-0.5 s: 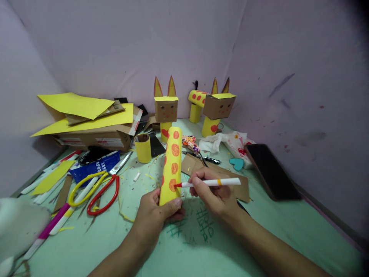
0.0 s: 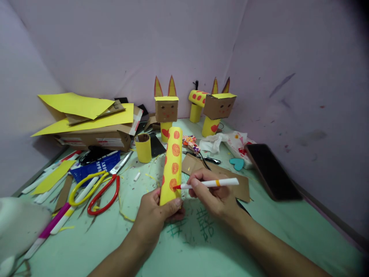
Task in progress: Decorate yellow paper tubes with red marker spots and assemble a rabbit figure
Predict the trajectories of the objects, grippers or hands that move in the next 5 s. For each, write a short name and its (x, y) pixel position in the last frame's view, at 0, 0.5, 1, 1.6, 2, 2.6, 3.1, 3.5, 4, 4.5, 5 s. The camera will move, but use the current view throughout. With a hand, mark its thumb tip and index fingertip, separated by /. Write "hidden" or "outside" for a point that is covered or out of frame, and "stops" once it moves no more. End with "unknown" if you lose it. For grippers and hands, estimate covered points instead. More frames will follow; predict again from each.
yellow paper tube with red spots: (172, 167) (173, 167) (173, 167) (172, 167) (172, 167) (170, 164) (165, 158) (176, 172) stops
white marker with red tip: (207, 184) (206, 185) (207, 185) (207, 182) (208, 179) (218, 167) (231, 153) (221, 163) (207, 170) stops
left hand: (185, 199)/(180, 195) (185, 198)/(180, 195) (185, 199)/(181, 195) (185, 198)/(179, 196) (184, 197)/(180, 195) (181, 195)/(176, 194) (167, 187)/(162, 187) (183, 199)/(178, 199) stops
right hand: (192, 181)/(190, 190) (191, 182)/(190, 190) (192, 183)/(190, 191) (193, 179)/(190, 186) (194, 176)/(191, 182) (210, 158)/(201, 162) (220, 145)/(216, 140) (209, 158)/(201, 164) (194, 167)/(190, 173) stops

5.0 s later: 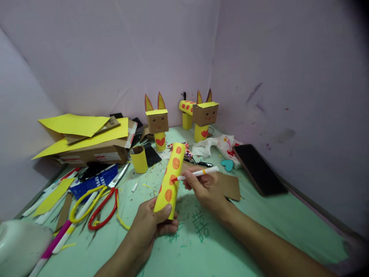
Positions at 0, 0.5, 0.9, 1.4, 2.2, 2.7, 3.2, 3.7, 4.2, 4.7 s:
white marker with red tip: (196, 174) (197, 172) (207, 161) (204, 163) (204, 162) (203, 164) (204, 163) (203, 168) stops
right hand: (184, 173)/(181, 177) (186, 170)/(183, 176) (200, 156)/(194, 161) (196, 159)/(190, 165) (194, 160)/(190, 159) (192, 161)/(188, 163) (197, 159)/(190, 163) (193, 166)/(191, 167) stops

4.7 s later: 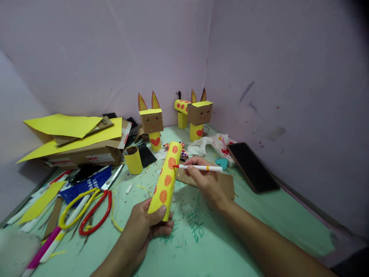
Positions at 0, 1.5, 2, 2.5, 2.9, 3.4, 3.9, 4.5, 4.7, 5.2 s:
yellow paper tube with red spots: (166, 180) (170, 181) (170, 182) (170, 182) (170, 182) (170, 182) (153, 170) (153, 169) (161, 173) (167, 181)
white marker with red tip: (198, 168) (210, 154) (207, 156) (206, 156) (205, 155) (205, 157) (189, 170) (184, 181) (194, 169) (190, 171)
left hand: (171, 206)/(169, 205) (176, 206)/(171, 201) (177, 206)/(172, 203) (176, 207)/(173, 205) (176, 207)/(172, 204) (176, 208)/(172, 202) (162, 196)/(157, 199) (158, 195)/(157, 191) (164, 201)/(161, 194) (170, 207)/(164, 190)
right hand: (188, 167)/(185, 168) (201, 151)/(197, 150) (198, 154)/(193, 153) (197, 153)/(192, 152) (197, 153)/(192, 152) (197, 154)/(192, 154) (174, 173)/(179, 161) (172, 174)/(171, 168) (179, 166)/(184, 158) (173, 177)/(176, 165)

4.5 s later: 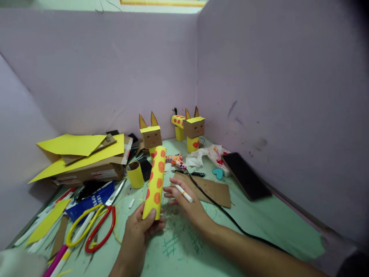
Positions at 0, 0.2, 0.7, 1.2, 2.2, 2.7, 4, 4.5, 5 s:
yellow paper tube with red spots: (155, 183) (162, 187) (167, 194) (163, 211) (163, 211) (164, 212) (164, 212) (163, 212) (161, 210)
white marker with red tip: (183, 192) (191, 181) (188, 183) (199, 174) (190, 186) (191, 185) (190, 189) (190, 189) (196, 179)
left hand: (160, 207)/(159, 204) (165, 213)/(163, 206) (171, 218)/(165, 202) (166, 216)/(169, 213) (167, 215)/(170, 210) (168, 216)/(170, 211) (169, 217)/(171, 211) (170, 216)/(171, 211) (163, 214)/(165, 211)
right hand: (172, 187)/(171, 181) (177, 179)/(182, 171) (173, 190)/(175, 178) (192, 167)/(184, 173) (181, 182)/(176, 189) (181, 180)/(176, 186) (181, 185)/(177, 194) (180, 187)/(176, 194) (190, 173)/(183, 179)

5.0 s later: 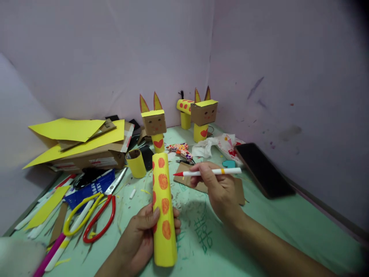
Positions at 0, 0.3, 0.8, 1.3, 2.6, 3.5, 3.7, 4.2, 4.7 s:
yellow paper tube with red spots: (163, 205) (165, 207) (165, 207) (166, 207) (160, 191) (157, 194) (158, 194) (156, 193) (162, 205)
white marker with red tip: (208, 172) (201, 180) (201, 181) (200, 182) (204, 185) (215, 213) (220, 226) (210, 223) (207, 161)
left hand: (165, 210)/(168, 206) (167, 211)/(172, 206) (168, 212)/(171, 206) (169, 212)/(172, 206) (169, 208)/(164, 198) (166, 203)/(161, 196) (167, 204)/(161, 197) (166, 203)/(161, 199) (166, 208)/(169, 206)
right hand: (200, 165)/(191, 172) (190, 175)/(183, 182) (190, 176)/(184, 187) (188, 178)/(182, 188) (189, 192)/(190, 182) unknown

